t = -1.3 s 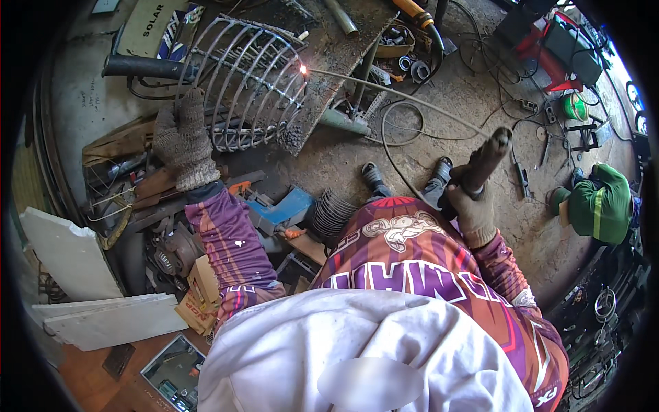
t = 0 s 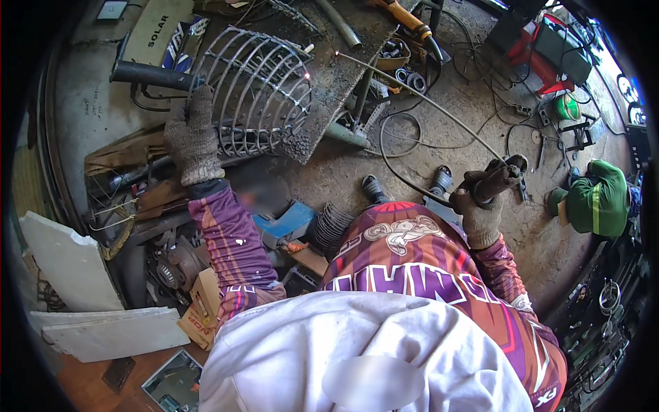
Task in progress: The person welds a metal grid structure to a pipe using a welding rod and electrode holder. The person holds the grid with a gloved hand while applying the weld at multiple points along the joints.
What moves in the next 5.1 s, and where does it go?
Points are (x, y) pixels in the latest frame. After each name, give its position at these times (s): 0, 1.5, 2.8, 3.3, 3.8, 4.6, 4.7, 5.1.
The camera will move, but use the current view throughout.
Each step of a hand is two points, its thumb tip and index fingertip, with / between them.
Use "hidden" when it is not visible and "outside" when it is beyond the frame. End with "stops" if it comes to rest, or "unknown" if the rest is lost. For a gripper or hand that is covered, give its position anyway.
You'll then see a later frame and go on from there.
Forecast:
electrode holder with welding rod: (496, 182) (477, 204) (478, 194) (475, 201) (471, 198) (486, 194) (482, 195) (474, 198)
left hand: (206, 89)/(199, 98) (196, 97)/(194, 101) (194, 114)/(183, 114) (195, 108)/(183, 104) (193, 104)/(193, 110) (181, 118)/(177, 105) (165, 114)/(170, 93) (195, 100)/(193, 101)
right hand: (457, 194)/(465, 179) (441, 213)/(451, 195) (441, 209)/(449, 193) (439, 211)/(448, 193) (436, 210)/(444, 192) (443, 208)/(450, 191) (441, 208)/(449, 191) (437, 210)/(446, 192)

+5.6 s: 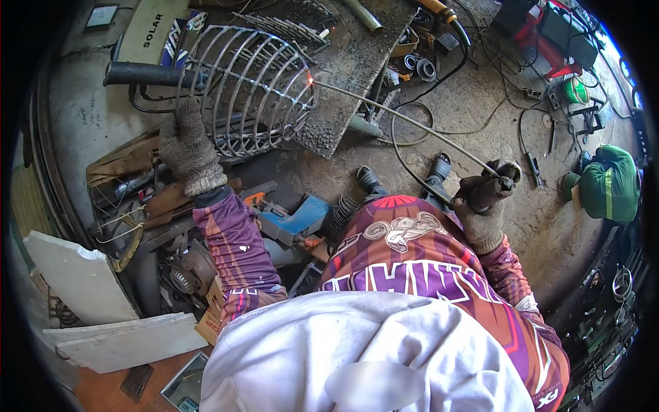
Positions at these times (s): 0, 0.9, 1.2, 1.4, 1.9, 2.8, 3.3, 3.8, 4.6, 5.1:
dome-shaped metal grid cage: (247, 92) (251, 88) (249, 90) (251, 94) (261, 103) stops
left hand: (189, 99)/(191, 109) (199, 101)/(189, 110) (188, 93)/(188, 92) (189, 91)/(193, 99) (202, 98)/(206, 103) (201, 95)/(206, 98) (209, 88)/(212, 98) (208, 94)/(209, 102) (205, 87)/(207, 107) (207, 85)/(203, 105)

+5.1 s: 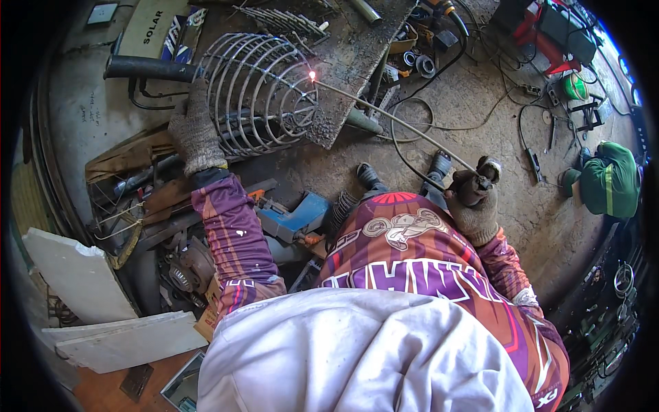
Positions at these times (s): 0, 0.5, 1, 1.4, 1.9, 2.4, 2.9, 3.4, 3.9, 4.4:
dome-shaped metal grid cage: (255, 95) (248, 96) (259, 93) (257, 93) (257, 94) (244, 78) stops
electrode holder with welding rod: (477, 184) (477, 182) (488, 182) (487, 180) (490, 183) (489, 180) (485, 176) stops
left hand: (201, 81)/(198, 101) (197, 117)/(186, 95) (204, 101)/(192, 90) (202, 93)/(192, 97) (201, 88)/(198, 105) (186, 83)/(187, 91) (183, 85)/(185, 90) (175, 91)/(184, 86) (182, 96)/(181, 99) (193, 93)/(181, 94)

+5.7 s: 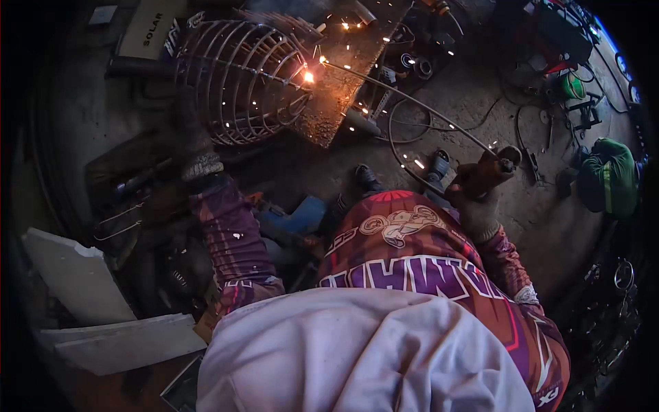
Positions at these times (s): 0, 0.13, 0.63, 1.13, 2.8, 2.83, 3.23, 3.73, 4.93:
dome-shaped metal grid cage: (243, 83) (242, 83) (257, 96) (257, 95) (259, 94) (259, 94) (258, 93) (257, 95) (237, 82)
electrode holder with welding rod: (492, 173) (486, 172) (488, 176) (485, 176) (489, 172) (489, 172) (485, 171) (495, 180) (508, 160)
left hand: (195, 93)/(188, 87) (182, 88)/(185, 90) (196, 89)/(197, 102) (196, 94)/(204, 99) (198, 90)/(205, 99) (198, 90)/(205, 98) (196, 92)/(203, 100) (194, 91)/(203, 100) (181, 115)/(189, 112)
right hand: (452, 189)/(457, 176) (450, 189)/(456, 173) (451, 192)/(456, 177) (449, 193)/(455, 177) (451, 192)/(456, 175) (451, 192)/(455, 176) (450, 193)/(455, 174) (455, 195)/(461, 179) (469, 173)/(475, 159)

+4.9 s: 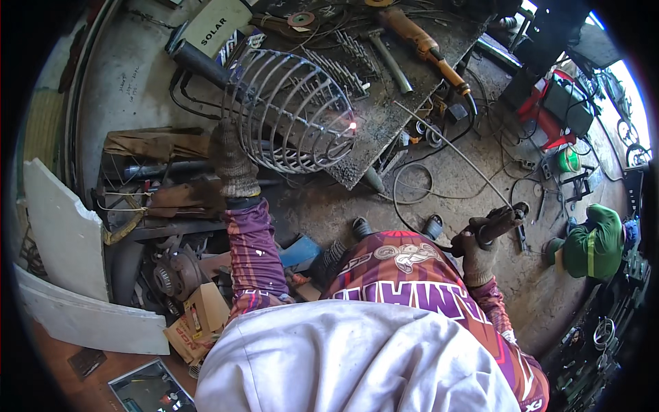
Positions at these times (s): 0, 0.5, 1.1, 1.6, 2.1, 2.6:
left hand: (231, 123)/(236, 123) (238, 129)/(234, 133) (234, 130)/(236, 141) (220, 141)/(231, 142) (220, 129)/(233, 124) (228, 131)/(256, 111)

